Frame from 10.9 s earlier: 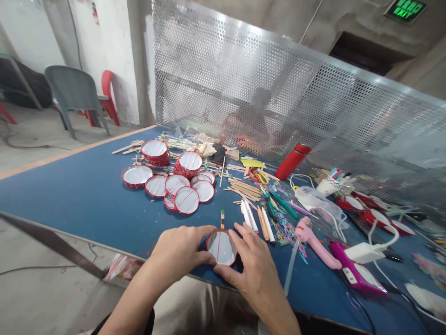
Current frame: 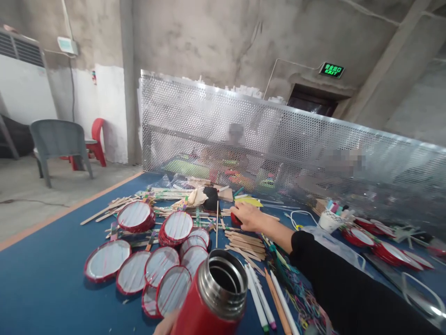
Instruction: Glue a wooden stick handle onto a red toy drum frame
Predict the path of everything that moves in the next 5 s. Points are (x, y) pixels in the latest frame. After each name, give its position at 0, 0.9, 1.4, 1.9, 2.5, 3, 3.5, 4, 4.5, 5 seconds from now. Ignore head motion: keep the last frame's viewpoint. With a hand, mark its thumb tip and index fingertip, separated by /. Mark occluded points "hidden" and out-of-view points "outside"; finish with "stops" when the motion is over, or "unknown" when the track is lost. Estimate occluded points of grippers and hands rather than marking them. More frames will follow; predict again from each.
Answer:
red thermos bottle: hidden (240, 240) (277, 200) stops
red thermos lid: (236, 218) (270, 198) (286, 185) stops
right hand: (233, 222)/(229, 212) (251, 215)/(255, 193) (283, 182)/(288, 180) (290, 197)/(294, 193) outside outside outside/(234, 328) outside/(235, 332) outside/(235, 332) outside/(239, 324)

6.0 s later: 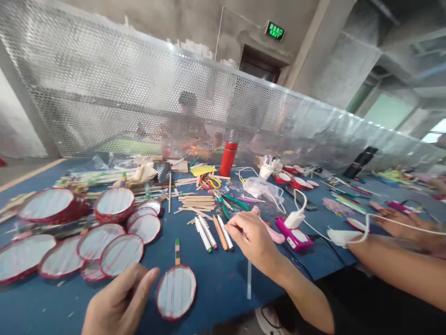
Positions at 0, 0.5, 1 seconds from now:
right hand: (228, 222)/(233, 236) (207, 194)/(205, 200) (190, 223)/(191, 224)

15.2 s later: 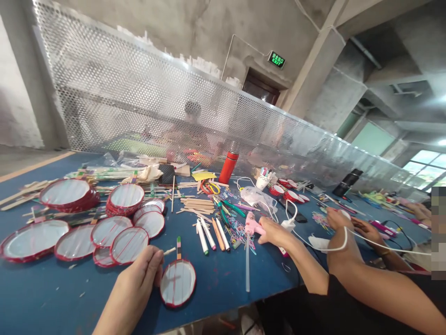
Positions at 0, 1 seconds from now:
right hand: (256, 233)/(256, 226) (197, 257)/(194, 255)

